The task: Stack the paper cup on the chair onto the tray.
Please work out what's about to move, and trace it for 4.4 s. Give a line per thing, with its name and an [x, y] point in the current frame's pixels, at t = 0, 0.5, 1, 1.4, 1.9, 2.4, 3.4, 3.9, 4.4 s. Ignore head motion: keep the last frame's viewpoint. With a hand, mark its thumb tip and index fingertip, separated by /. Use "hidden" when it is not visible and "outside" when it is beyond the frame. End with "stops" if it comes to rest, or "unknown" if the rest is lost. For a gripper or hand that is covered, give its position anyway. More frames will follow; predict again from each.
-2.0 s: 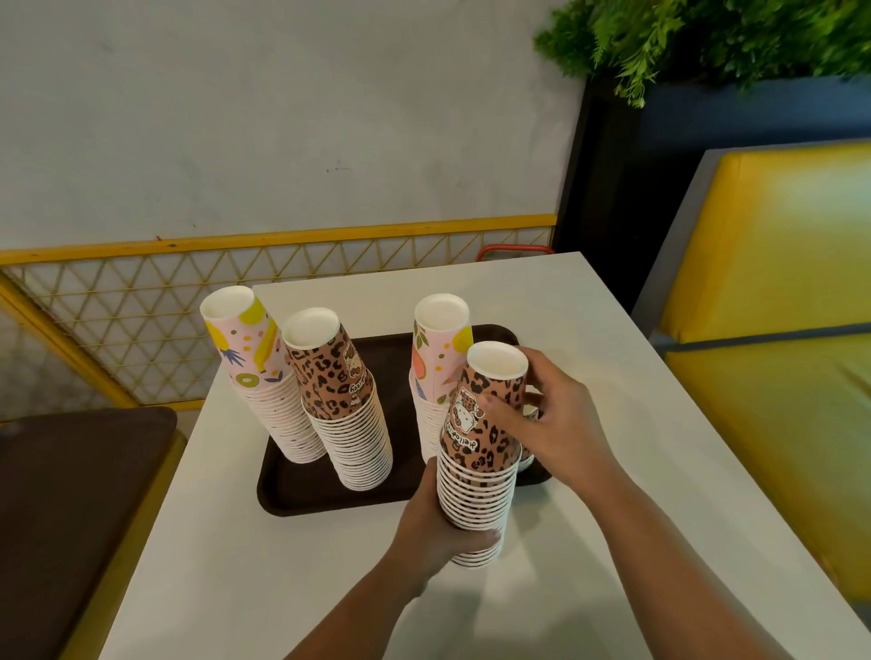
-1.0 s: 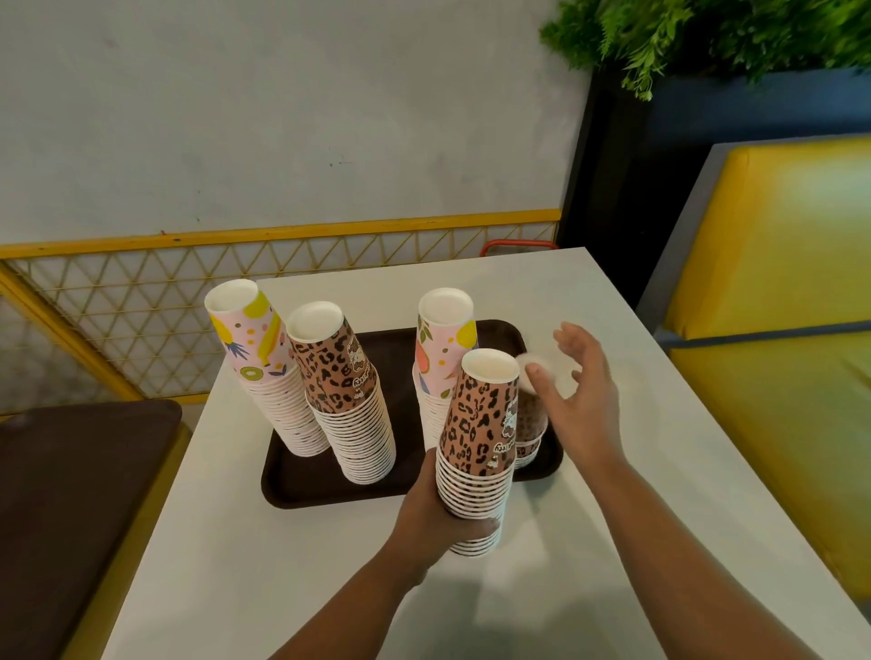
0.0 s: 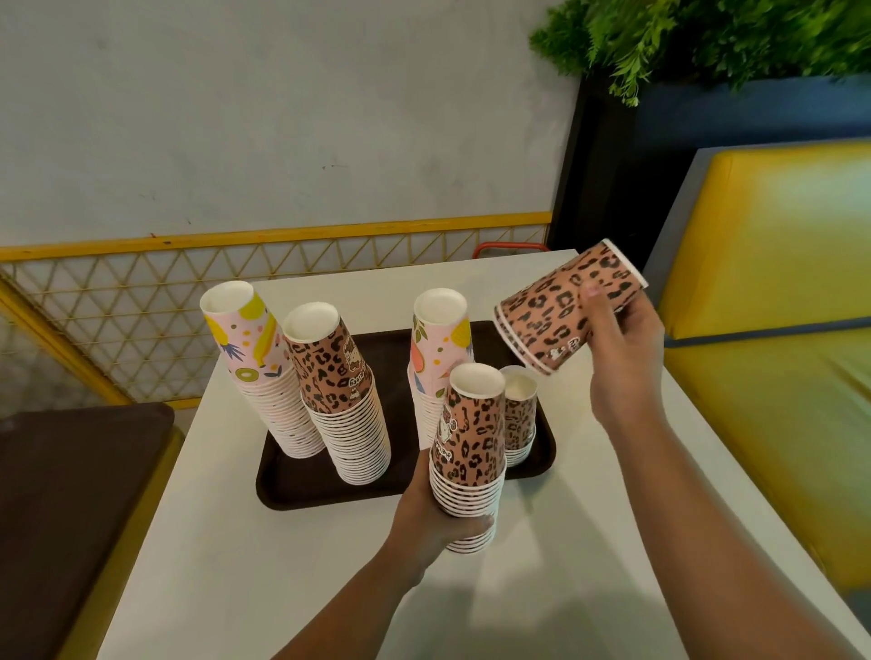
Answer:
stack of leopard-print paper cups: [468, 457] [472, 449] [481, 451] [478, 463] [476, 446] [482, 445] [479, 458] [483, 449] [490, 467]
few nested leopard-print paper cups: [568, 308] [520, 385] hidden hidden hidden hidden hidden hidden hidden
few nested leopard-print paper cups: [471, 425] [473, 415] [485, 406] [518, 354] [532, 349] [524, 380] hidden hidden hidden
few nested leopard-print paper cups: hidden hidden hidden hidden [477, 418] [484, 416] [546, 330] [521, 380] hidden
few nested leopard-print paper cups: hidden hidden hidden hidden hidden hidden [479, 437] [485, 429] [500, 415]
left hand: [499, 527]/[461, 449] [502, 517]/[462, 438] [511, 513]/[471, 432] [509, 519]/[470, 442] [503, 510]/[468, 433] [512, 503]/[475, 428] [508, 507]/[471, 436] [514, 498]/[473, 425] [526, 509]/[480, 431]
right hand: [579, 290]/[586, 279] [504, 358]/[552, 311] [476, 395]/[491, 345] [527, 320]/[535, 309] [520, 340]/[553, 306] [464, 414]/[494, 361] [537, 316]/[571, 290] [476, 409]/[508, 354] [486, 383]/[511, 347]

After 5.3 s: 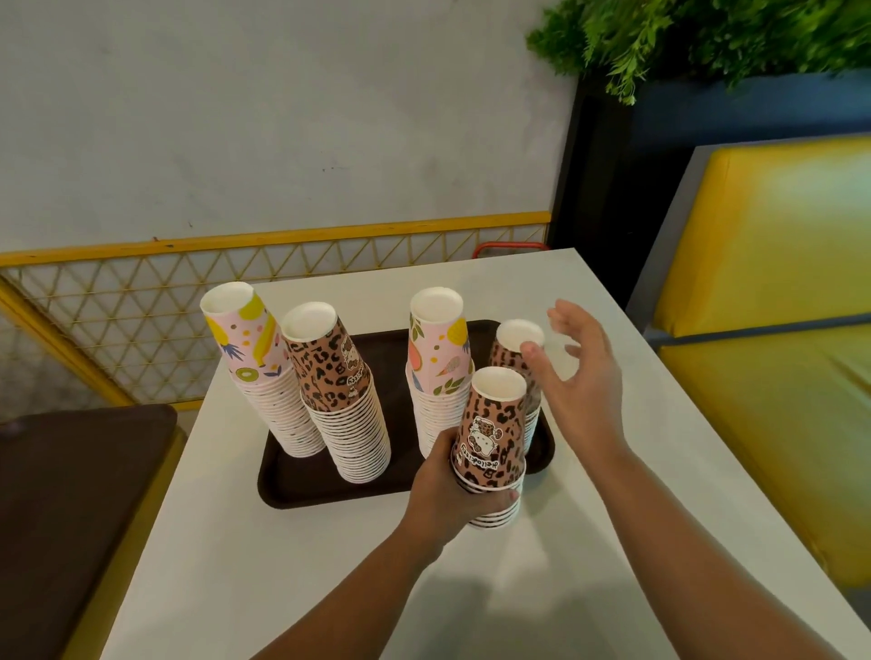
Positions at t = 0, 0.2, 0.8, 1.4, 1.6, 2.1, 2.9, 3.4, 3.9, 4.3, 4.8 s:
stack of leopard-print paper cups: [490, 446] [496, 441] [494, 455] [494, 448] [500, 441] [509, 455] [500, 446] [504, 438] [517, 444] [511, 443] [502, 436]
few nested leopard-print paper cups: [491, 426] [498, 420] [536, 333] [523, 350] [523, 350] [523, 350] hidden hidden hidden hidden hidden
few nested leopard-print paper cups: hidden hidden hidden [493, 430] [499, 424] [514, 412] [542, 316] [522, 340] [522, 340] hidden hidden
few nested leopard-print paper cups: hidden hidden hidden hidden hidden hidden [500, 432] [504, 425] [522, 419] [564, 290] [536, 304]
left hand: [516, 497]/[479, 431] [524, 490]/[487, 422] [518, 504]/[486, 438] [523, 494]/[485, 428] [527, 488]/[495, 421] [531, 501]/[500, 424] [521, 498]/[485, 429] [529, 489]/[496, 420] [538, 507]/[507, 425] [536, 512]/[500, 436] [526, 501]/[492, 429]
right hand: [516, 336]/[555, 299] [470, 411]/[506, 351] [529, 305]/[553, 280] [514, 346]/[563, 296] [476, 417]/[509, 356] [497, 385]/[520, 350] [526, 298]/[562, 262] [481, 418]/[516, 354] [501, 388]/[530, 345] [558, 260]/[600, 229] [510, 289]/[558, 239]

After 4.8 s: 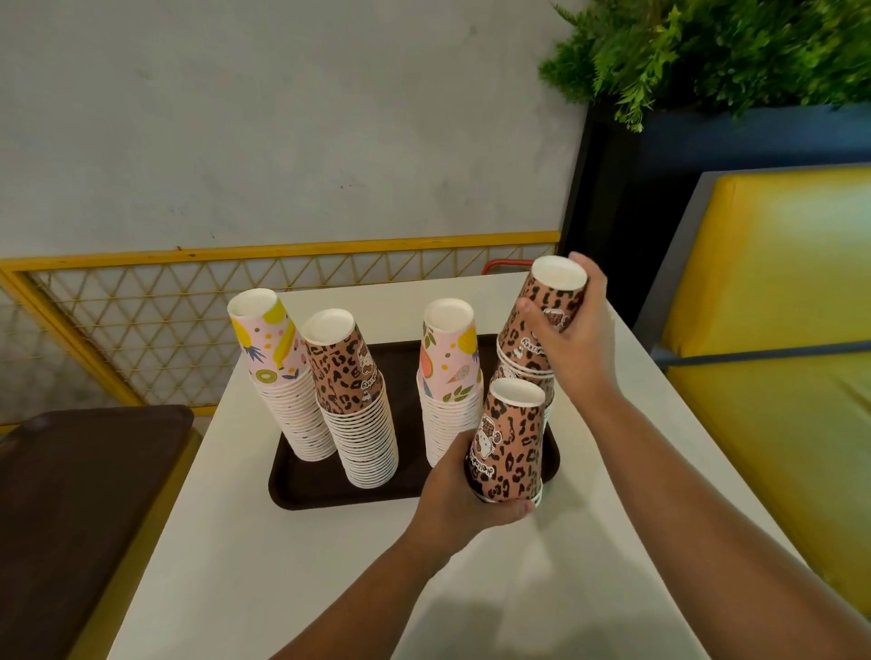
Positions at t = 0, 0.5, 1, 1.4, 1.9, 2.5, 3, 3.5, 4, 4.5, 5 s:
stack of leopard-print paper cups: [351, 400] [351, 400] [351, 400] [351, 400] [351, 400] [351, 400] [351, 400] [351, 400] [351, 395] [369, 357] [370, 353]
stack of pink fruit-print paper cups: [449, 385] [449, 385] [449, 385] [449, 385] [454, 374] [448, 357] [446, 349] [450, 381] [476, 372] [503, 363] [503, 364]
stack of leopard-print paper cups: [524, 380] [524, 380] [524, 380] [536, 375] [523, 380] [465, 317] [437, 309] [436, 323] stops
stack of leopard-print paper cups: [508, 442] [555, 346] [559, 287] hidden hidden hidden hidden hidden hidden hidden hidden
left hand: [531, 507]/[499, 435] [569, 414]/[533, 328] [552, 306]/[491, 266] [556, 358]/[508, 311] [488, 383]/[418, 320] [475, 381]/[433, 324] [476, 376]/[430, 324] [426, 427]/[373, 386] [392, 410]/[321, 366] [402, 364]/[339, 338] [371, 412]/[304, 397]
right hand: [519, 301]/[565, 256] [517, 387]/[549, 301] [520, 308]/[567, 260] [519, 354]/[538, 323] [497, 413]/[537, 356] [449, 361]/[470, 316] [436, 329]/[456, 310] [435, 451]/[457, 373] [448, 423]/[486, 370] [475, 419]/[512, 367] [475, 420]/[513, 368]

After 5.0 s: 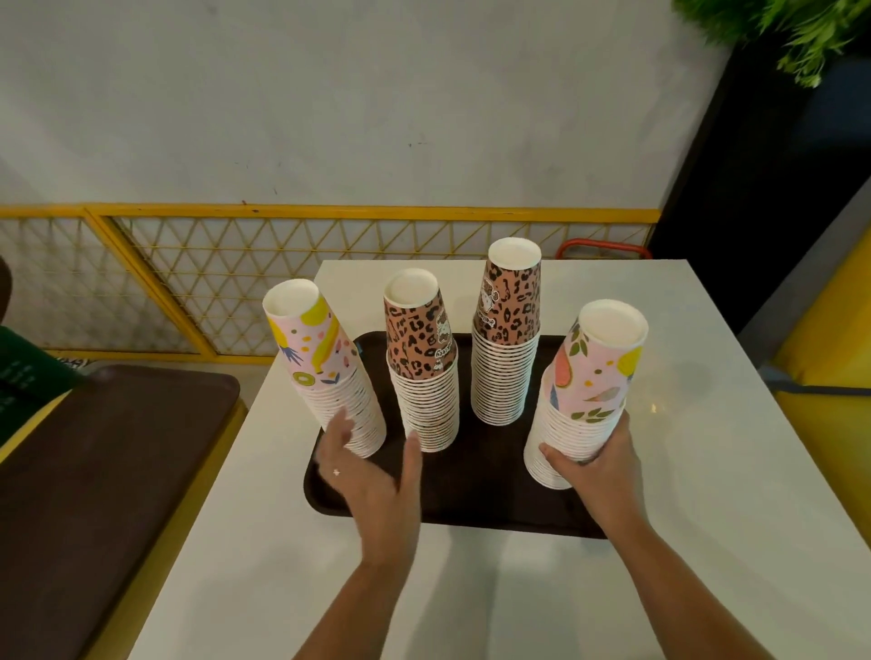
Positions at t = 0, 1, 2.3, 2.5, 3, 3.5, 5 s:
stack of pink fruit-print paper cups: [325, 372] [371, 413] [540, 396] stops
stack of leopard-print paper cups: [423, 362] [423, 362] [423, 362] [423, 362] [422, 358] [382, 333] [351, 283]
stack of pink fruit-print paper cups: [584, 396] [580, 399] [618, 370] [619, 357] stops
stack of leopard-print paper cups: [506, 333] [506, 333] [506, 333] [506, 333] [506, 333] [506, 333] [443, 288]
left hand: [417, 433]/[343, 407] [402, 465]/[364, 398] [560, 454]/[490, 393] [475, 417]/[406, 393] [442, 396]/[408, 326] [400, 370]/[372, 306] [373, 312]/[324, 264]
right hand: [538, 452]/[593, 395] [534, 448]/[599, 400] [573, 447]/[624, 379] [603, 445]/[661, 396] [445, 427]/[474, 387] [435, 386]/[506, 383] [412, 343]/[468, 323]

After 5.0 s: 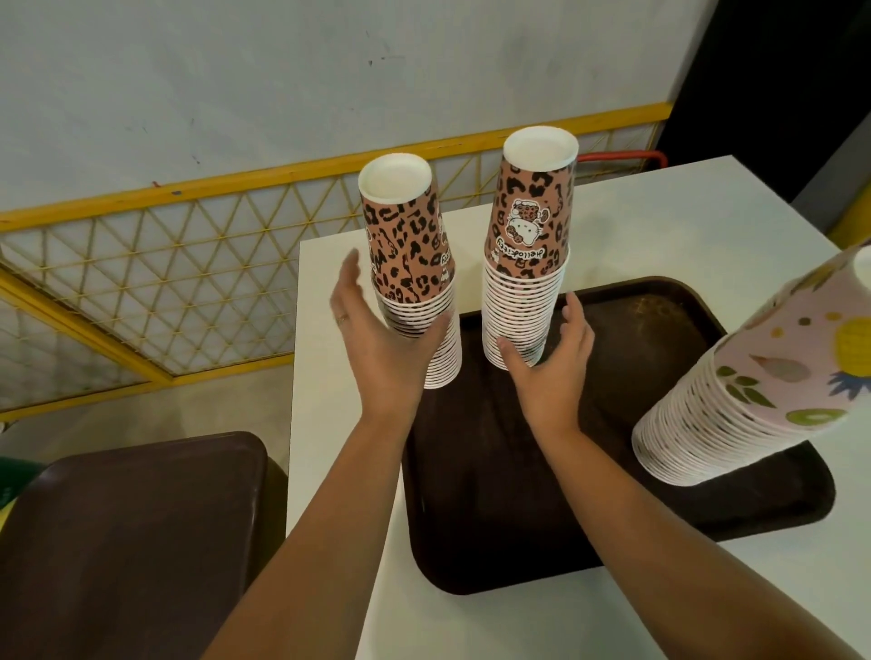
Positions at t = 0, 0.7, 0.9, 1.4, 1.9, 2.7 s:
stack of pink fruit-print paper cups: [762, 388] [762, 388] [769, 370] [661, 284] [606, 238] [594, 234]
stack of pink fruit-print paper cups: outside outside outside [765, 259] [715, 216] [705, 213]
left hand: [451, 308]/[359, 253] [794, 465]/[664, 336] [787, 459]/[702, 346] [719, 350]/[637, 285] [643, 298]/[577, 242] [628, 309]/[564, 273]
right hand: [499, 336]/[567, 292] outside [833, 387]/outside [706, 347]/[748, 279] [677, 301]/[709, 235] [659, 324]/[688, 263]

